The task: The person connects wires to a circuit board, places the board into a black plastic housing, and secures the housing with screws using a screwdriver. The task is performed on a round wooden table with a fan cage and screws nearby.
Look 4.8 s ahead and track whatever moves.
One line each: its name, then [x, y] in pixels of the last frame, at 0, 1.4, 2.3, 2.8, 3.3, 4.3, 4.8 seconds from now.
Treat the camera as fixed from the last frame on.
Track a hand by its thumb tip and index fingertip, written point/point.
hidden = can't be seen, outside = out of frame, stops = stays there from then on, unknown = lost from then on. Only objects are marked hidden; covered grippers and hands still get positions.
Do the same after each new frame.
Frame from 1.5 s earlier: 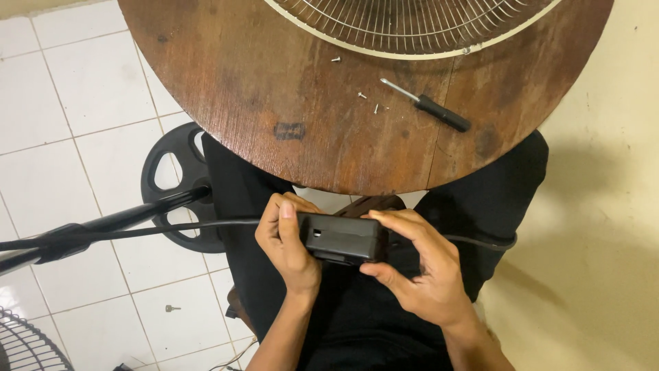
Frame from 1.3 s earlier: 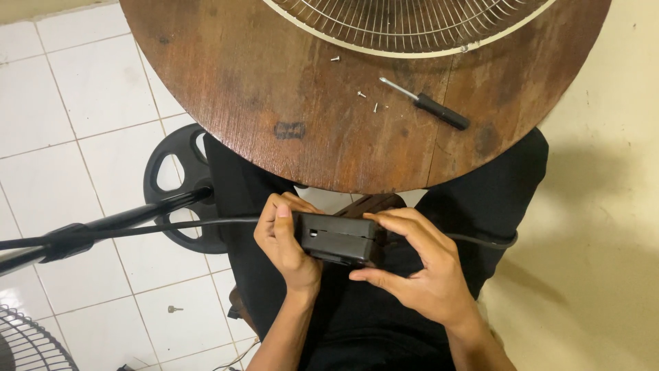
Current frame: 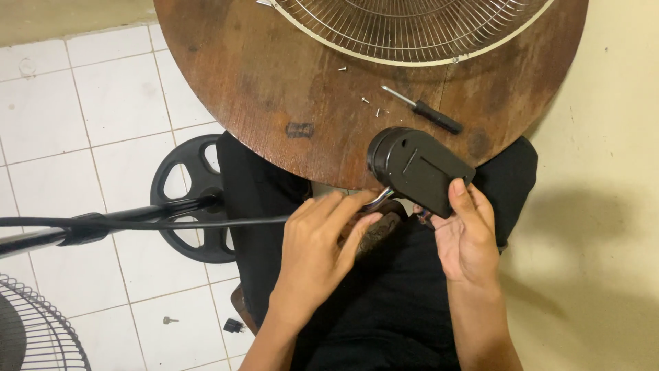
black plastic housing: [419, 171] [408, 204] [377, 244] [359, 232] [357, 227] [366, 223] [352, 214]
left hand: [376, 217]/[368, 195] [388, 228]/[379, 184] [318, 203]/[342, 218] [310, 177]/[335, 199] [303, 184]/[327, 206] [316, 182]/[340, 199] [305, 161]/[327, 184]
right hand: [459, 181]/[434, 169] [428, 233]/[436, 199] [389, 286]/[412, 233] [362, 284]/[394, 210] [372, 265]/[399, 206] [373, 253]/[398, 214] [376, 257]/[399, 205]

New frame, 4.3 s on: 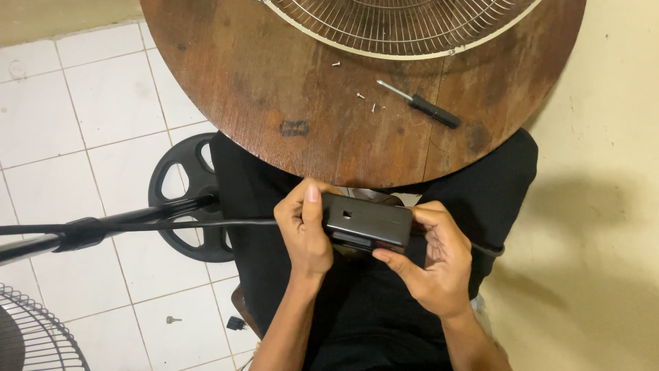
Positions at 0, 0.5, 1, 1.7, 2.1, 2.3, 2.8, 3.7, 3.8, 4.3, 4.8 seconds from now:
black plastic housing: [366, 224] [352, 214] [358, 208] [359, 210] [358, 214] [356, 212] [361, 220] [377, 220] [379, 221] [387, 221] [366, 232]
left hand: [313, 184]/[339, 199] [302, 162]/[325, 184] [314, 152]/[326, 188] [306, 156]/[327, 188] [323, 174]/[326, 194] [319, 180]/[322, 192] [318, 195]/[325, 202] [362, 248]/[345, 197] [362, 244]/[345, 192] [369, 240]/[355, 194] [327, 190]/[339, 210]
right hand: [374, 254]/[398, 214] [377, 258]/[400, 204] [396, 246]/[405, 198] [378, 246]/[400, 193] [381, 248]/[395, 201] [377, 250]/[393, 196] [381, 247]/[393, 203] [404, 244]/[407, 206] [402, 244]/[407, 205] [404, 246]/[416, 202] [373, 269]/[385, 205]

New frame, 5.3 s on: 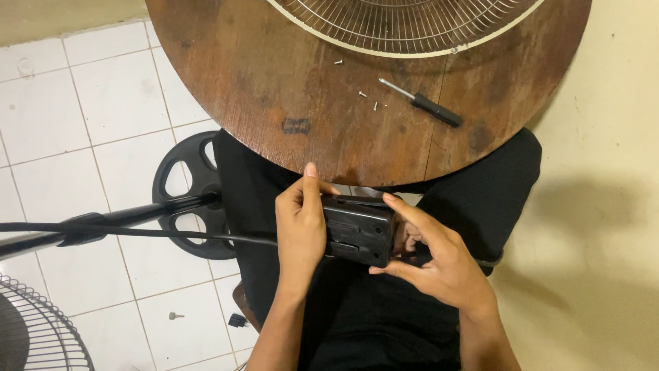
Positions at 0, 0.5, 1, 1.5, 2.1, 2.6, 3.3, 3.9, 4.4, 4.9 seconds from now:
black plastic housing: [356, 230] [355, 225] [349, 227] [352, 230] [350, 225] [352, 219] [355, 229] [359, 217] [358, 214] [362, 204]
left hand: [311, 168]/[335, 197] [315, 165]/[335, 194] [308, 167]/[332, 196] [308, 168]/[335, 198] [296, 181]/[328, 200] [310, 179]/[324, 194] [337, 174]/[338, 206] [328, 170]/[341, 202] [331, 162]/[349, 202] [317, 171]/[342, 201]
right hand: [376, 275]/[387, 196] [392, 261]/[394, 207] [392, 252]/[385, 205] [376, 273]/[380, 198] [372, 265]/[387, 195] [373, 253]/[384, 212] [392, 252]/[388, 231] [357, 246]/[367, 200] [382, 253]/[402, 222] [358, 230]/[375, 191]

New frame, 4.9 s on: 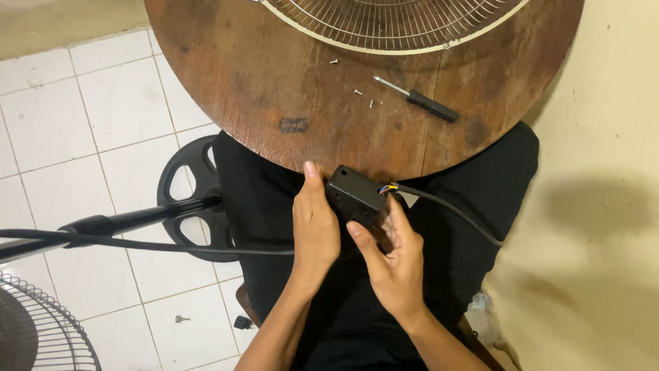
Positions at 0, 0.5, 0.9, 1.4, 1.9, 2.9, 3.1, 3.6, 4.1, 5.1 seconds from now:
black plastic housing: [355, 201] [351, 214] [381, 205] [371, 205] [392, 216] [430, 190] [436, 193] [407, 186] [402, 183] [361, 168]
left hand: [309, 168]/[335, 199] [348, 228]/[343, 199] [371, 235]/[342, 206] [357, 240]/[328, 205] [381, 245]/[374, 201] [382, 263]/[371, 224] [392, 233]/[384, 193] [371, 178]/[392, 173] [384, 171]/[387, 171] [344, 188]/[331, 169]
right hand: [351, 226]/[367, 187] [360, 238]/[366, 199] [429, 223]/[404, 186] [389, 258]/[397, 225] [451, 184]/[410, 186] [490, 151]/[445, 167] [487, 156]/[448, 169] [438, 153]/[423, 159] [419, 136]/[420, 155] [364, 153]/[359, 136]

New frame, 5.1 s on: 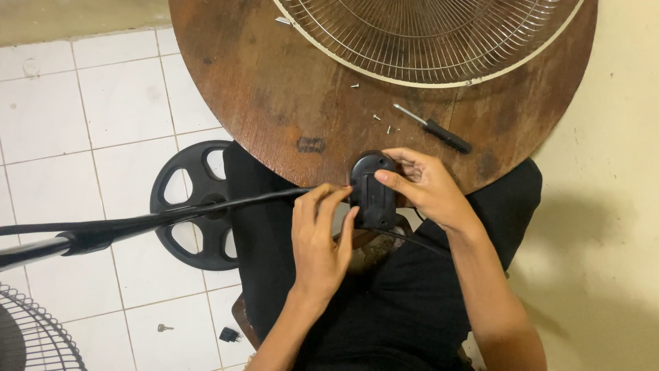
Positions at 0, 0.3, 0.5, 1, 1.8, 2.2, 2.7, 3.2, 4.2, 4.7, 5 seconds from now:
black-handled screwdriver: [432, 128] [432, 128] [432, 128] [432, 128] [432, 128] [432, 128] [432, 128] [432, 128] [445, 132] [411, 134] [405, 134]
small silver screw: [377, 117] [377, 117] [377, 117] [377, 117] [377, 117] [382, 121] [388, 126] [377, 149] [373, 149] [373, 149] hidden
left hand: [356, 210]/[346, 192] [372, 209]/[369, 180] [375, 207]/[372, 180] [377, 206]/[373, 180] [378, 209]/[373, 182] [379, 208]/[374, 181] [380, 208]/[375, 181] [380, 208]/[375, 181] [378, 209]/[374, 180] stops
right hand: [377, 175]/[372, 157] [370, 166]/[369, 150] [378, 164]/[378, 146] [372, 119]/[374, 109] [391, 120]/[388, 104] [379, 123]/[377, 110] [391, 133]/[388, 126] [381, 155]/[375, 148] [463, 151]/[466, 136] [440, 158]/[436, 138] [439, 162]/[430, 136]

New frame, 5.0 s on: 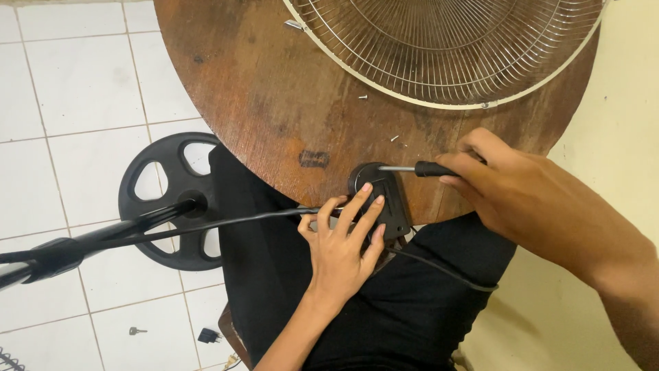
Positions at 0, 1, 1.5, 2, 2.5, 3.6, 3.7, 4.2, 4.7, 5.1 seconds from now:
black-handled screwdriver: [426, 169] [397, 169] [399, 172] [393, 170] [398, 168] [388, 166] [393, 165] [392, 165] [393, 163] [389, 166]
right hand: [455, 194]/[446, 164] [412, 196]/[437, 162] [415, 191]/[432, 168] [435, 207]/[438, 166] [426, 191]/[444, 160] [417, 189]/[418, 153] [406, 193]/[424, 162] [409, 189]/[436, 160] [414, 183]/[442, 162] [427, 173]/[425, 157]

